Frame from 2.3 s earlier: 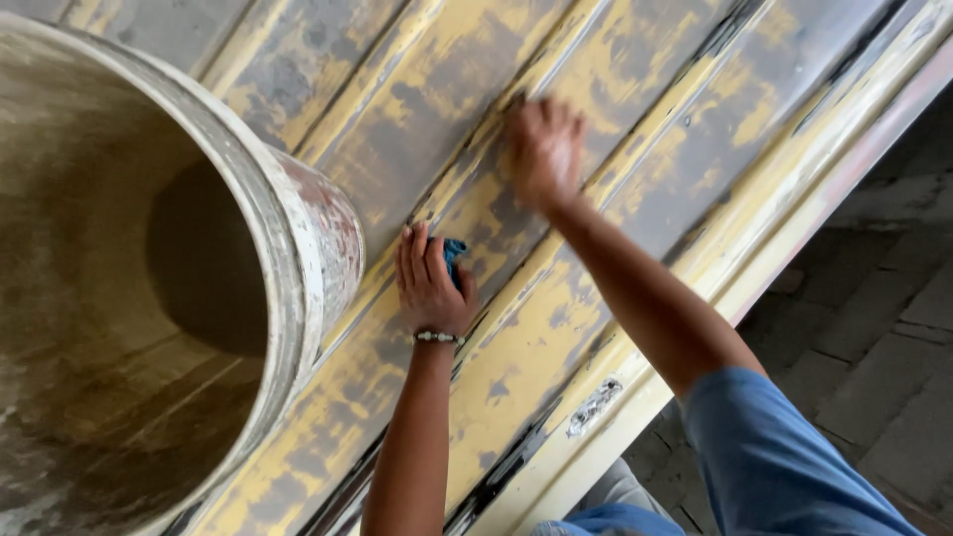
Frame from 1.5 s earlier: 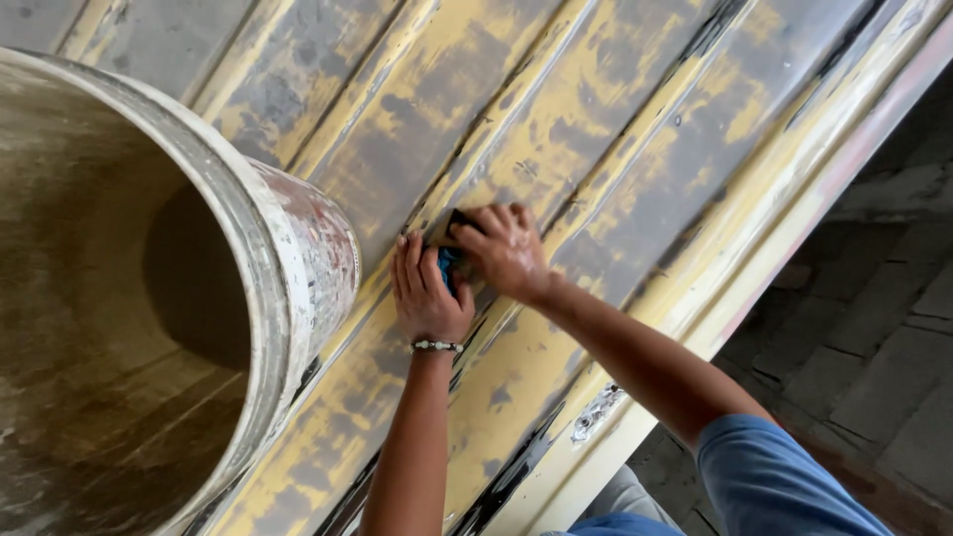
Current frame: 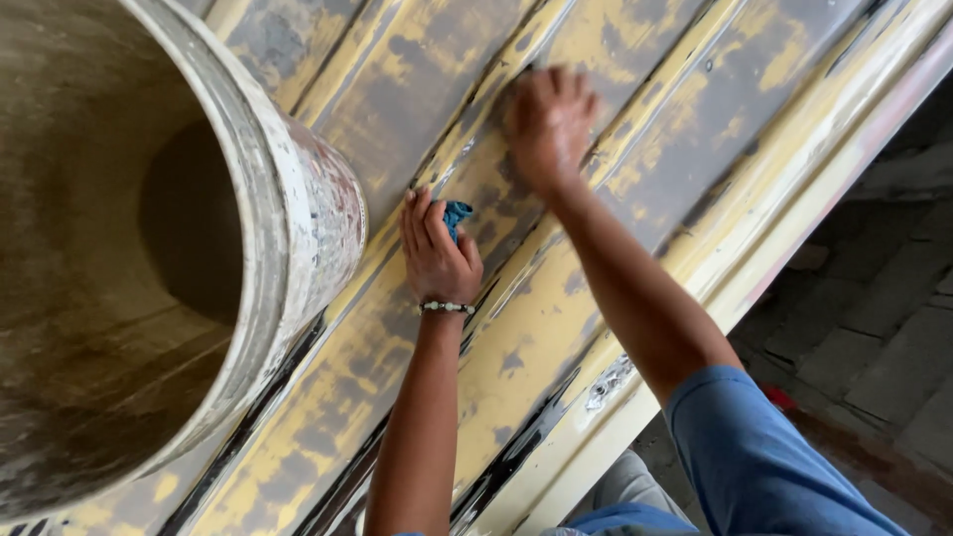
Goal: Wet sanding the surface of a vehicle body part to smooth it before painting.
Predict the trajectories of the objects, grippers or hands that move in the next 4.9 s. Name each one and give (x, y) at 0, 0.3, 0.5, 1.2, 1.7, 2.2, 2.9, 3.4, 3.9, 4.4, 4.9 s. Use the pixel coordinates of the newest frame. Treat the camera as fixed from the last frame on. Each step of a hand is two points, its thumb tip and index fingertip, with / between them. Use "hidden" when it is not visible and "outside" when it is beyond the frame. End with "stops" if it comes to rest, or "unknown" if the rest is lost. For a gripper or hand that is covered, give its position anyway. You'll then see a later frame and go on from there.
blue cloth rag: (456, 217) (452, 215) (448, 225) (446, 225) (447, 225) (450, 221) (459, 213) (426, 343) (370, 457) (416, 398) (327, 506)
small black sandpaper block: (530, 79) (501, 99) (484, 135) (482, 142) (496, 124) (513, 176) (517, 185) (457, 341) (431, 423) (397, 430) (355, 439)
left hand: (456, 225)/(441, 201) (451, 229)/(442, 206) (446, 230)/(440, 217) (443, 230)/(437, 217) (445, 227)/(439, 217) (448, 224)/(440, 211) (467, 222)/(445, 195) (419, 361)/(415, 329) (347, 449)/(333, 435) (423, 413)/(405, 394) (257, 510)/(291, 475)
right hand: (521, 98)/(521, 83) (480, 149)/(478, 134) (474, 191)/(454, 162) (485, 152)/(485, 144) (485, 166)/(471, 157) (510, 204)/(506, 185) (514, 213)/(511, 187) (458, 360)/(446, 348) (426, 432)/(426, 421) (387, 409)/(382, 451) (291, 427)/(287, 444)

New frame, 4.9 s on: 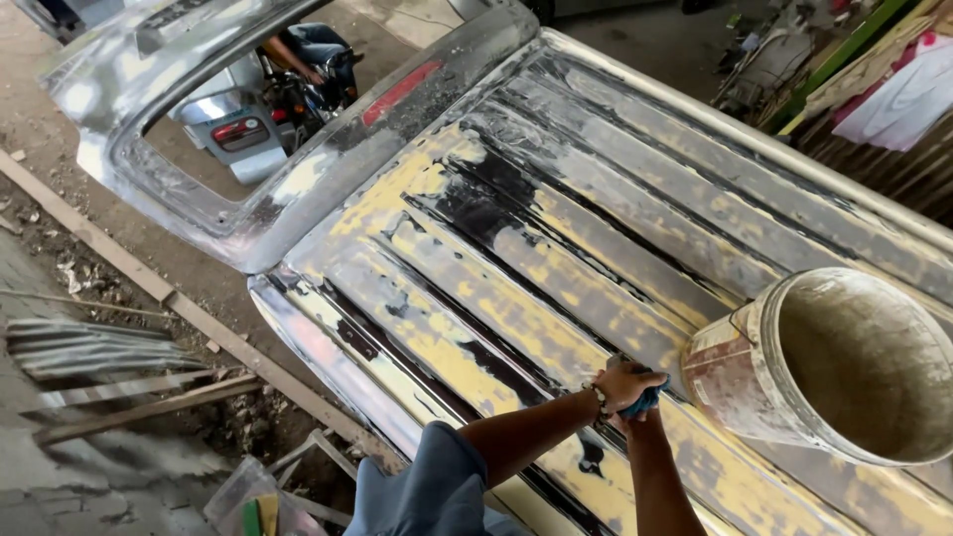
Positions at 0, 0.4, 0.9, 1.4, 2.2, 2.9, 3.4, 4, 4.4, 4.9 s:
blue cloth rag: (640, 399) (624, 374) (759, 380) hidden hidden hidden (745, 365) (849, 418) (809, 413) (670, 463)
small black sandpaper block: (629, 403) (640, 386) (817, 369) (786, 389) (754, 414) (784, 432) (801, 404) (836, 406) (856, 407) (729, 432)
worn white plastic bucket: (834, 369) (834, 369) (834, 369) (822, 360) (789, 395) (801, 397) (837, 386) (796, 382) stops
left hand: (660, 373)/(657, 382) (634, 393)/(625, 367) (760, 403)/(765, 359) (763, 388)/(781, 373) (719, 381)/(728, 342) (775, 385)/(773, 358) (769, 375)/(749, 355) (855, 448)/(869, 399) (813, 419)/(809, 404) (685, 465)/(688, 458)
right hand: (642, 370)/(617, 362) (642, 384)/(636, 382) (811, 365)/(837, 373) (783, 398)/(795, 399) (728, 429)/(745, 440) (769, 434)/(783, 448) (789, 405)/(811, 420) (790, 397)/(804, 392) (847, 412)/(862, 418) (659, 473)/(645, 457)

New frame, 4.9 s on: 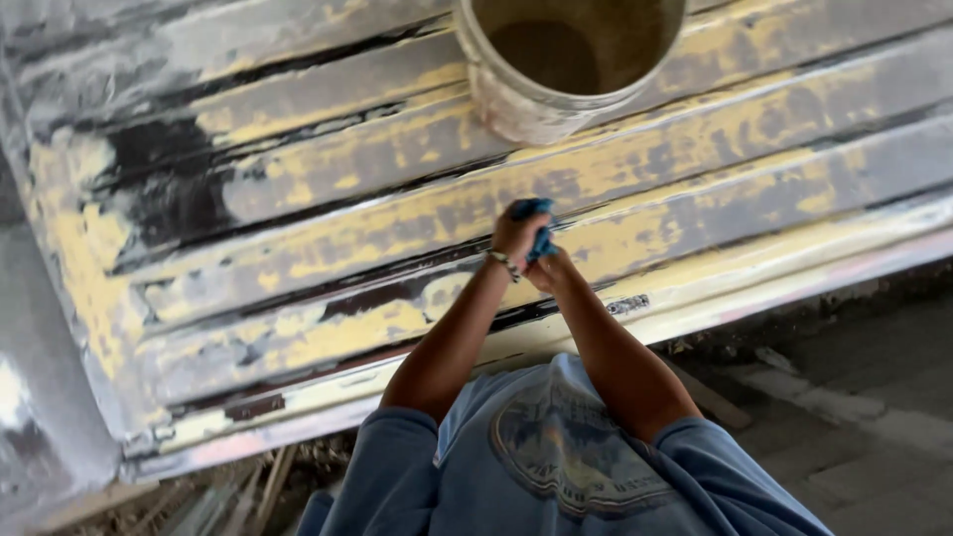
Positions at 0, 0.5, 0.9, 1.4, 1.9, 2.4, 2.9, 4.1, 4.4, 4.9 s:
blue cloth rag: (536, 223) (574, 223) (509, 218) (494, 234) (443, 290) (399, 268) (388, 261) (263, 314) (262, 316) (256, 323)
small black sandpaper block: (547, 154) (518, 225) (521, 227) (524, 228) (550, 269) (503, 260) (528, 227) (311, 281) stops
left hand: (545, 214)/(544, 203) (534, 227)/(519, 218) (524, 229)/(507, 216) (500, 233)/(470, 224) (456, 303)/(430, 277) (403, 271)/(374, 257) (409, 269)/(374, 252) (289, 309)/(250, 322) (286, 310)/(249, 324) (284, 316)/(246, 330)
right hand: (545, 225)/(527, 225) (567, 213)/(528, 212) (513, 211)/(495, 217) (518, 223)/(520, 226) (549, 266)/(558, 265) (503, 261)/(512, 255) (518, 231)/(527, 221) (320, 287)/(306, 277) (314, 290)/(303, 279) (324, 285)/(309, 278)

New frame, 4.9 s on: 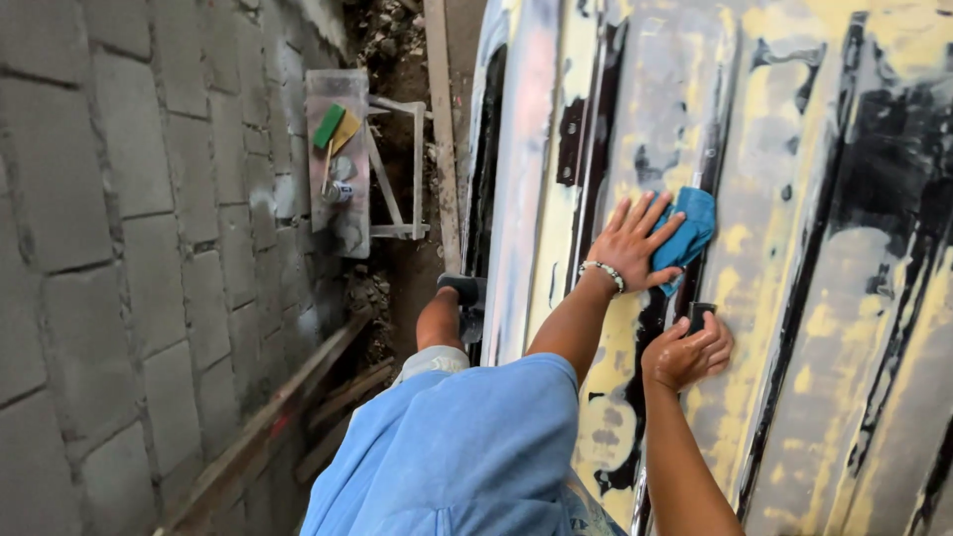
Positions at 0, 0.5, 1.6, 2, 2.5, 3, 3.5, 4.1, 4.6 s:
blue cloth rag: (685, 231) (688, 233) (678, 225) (773, 222) (806, 193) (736, 179) (734, 185) (830, 115) outside
small black sandpaper block: (701, 314) (702, 315) (727, 224) (760, 262) (751, 269) (754, 264) (756, 245) (785, 201) (810, 194)
left hand: (678, 272)/(680, 211) (680, 274)/(683, 212) (659, 262)/(679, 205) (742, 246)/(808, 214) (777, 226)/(835, 216) (728, 202)/(767, 165) (726, 215)/(762, 182) (823, 148)/(869, 102) (751, 10)/outside
right hand: (684, 319)/(706, 315) (686, 316)/(709, 313) (716, 230)/(734, 220) (748, 262)/(767, 266) (735, 270)/(756, 269) (741, 263)/(763, 263) (743, 245)/(762, 245) (779, 204)/(803, 200) (801, 193)/(820, 193)

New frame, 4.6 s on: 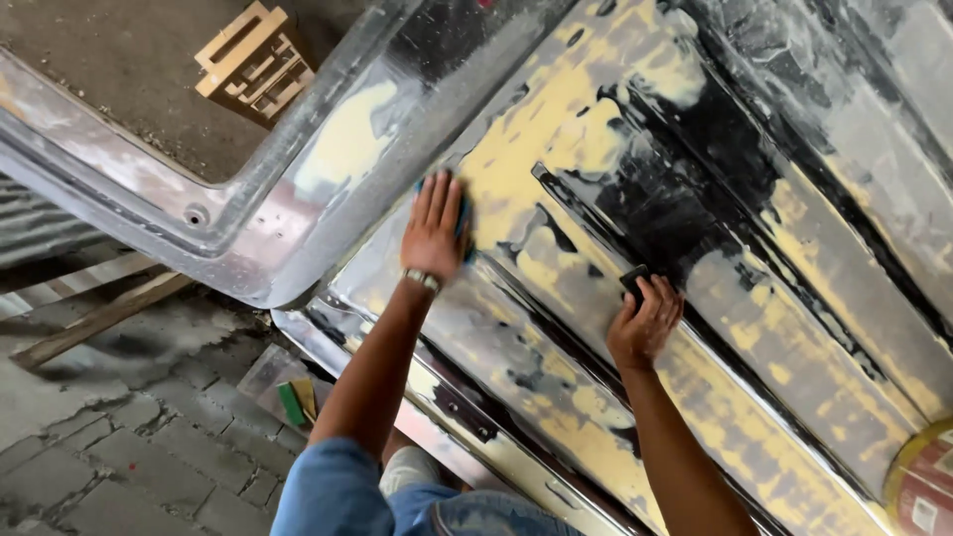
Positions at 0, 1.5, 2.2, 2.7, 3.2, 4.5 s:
blue cloth rag: (456, 216) (374, 275) (357, 312) (350, 302) (324, 303) (519, 208)
small black sandpaper block: (636, 281) (552, 185) (552, 183) (552, 186) (550, 185) (522, 156)
left hand: (463, 219)/(451, 178) (391, 289)/(373, 254) (366, 337)/(359, 301) (360, 310)/(316, 295) (329, 292)/(315, 283) (514, 236)/(486, 191)
right hand: (630, 286)/(641, 274) (543, 193)/(551, 179) (543, 196)/(551, 180) (544, 197)/(552, 183) (544, 200)/(551, 185) (524, 164)/(534, 151)

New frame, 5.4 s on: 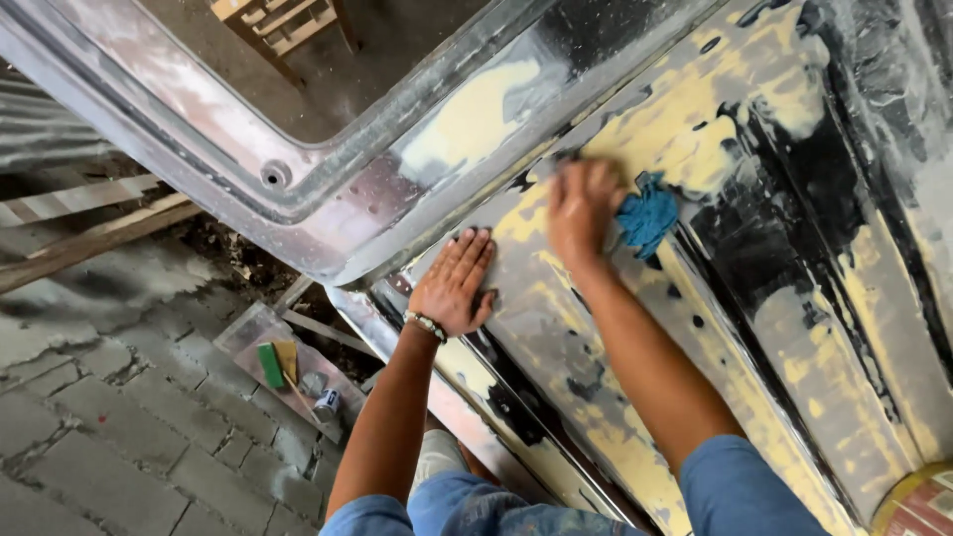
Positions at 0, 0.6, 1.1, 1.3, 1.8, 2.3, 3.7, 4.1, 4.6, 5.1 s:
small black sandpaper block: (570, 161) (625, 108) (547, 157) (597, 125) (505, 203) (544, 172) (491, 238) (511, 198) (460, 234) (491, 198)
left hand: (490, 293)/(490, 243) (485, 293)/(486, 239) (484, 295)/(487, 241) (482, 295)/(486, 242) (477, 287)/(465, 230) (436, 267)/(432, 227) (447, 253)/(438, 231) (445, 255)/(433, 238) (445, 255)/(433, 233) (436, 256)/(426, 226)
right hand: (575, 167)/(588, 160) (607, 130)/(612, 123) (539, 177)/(542, 161) (579, 143)/(590, 131) (508, 217)/(507, 206) (538, 195)/(538, 186) (484, 252)/(482, 243) (488, 227)/(492, 222) (459, 241)/(462, 238) (484, 210)/(487, 199)

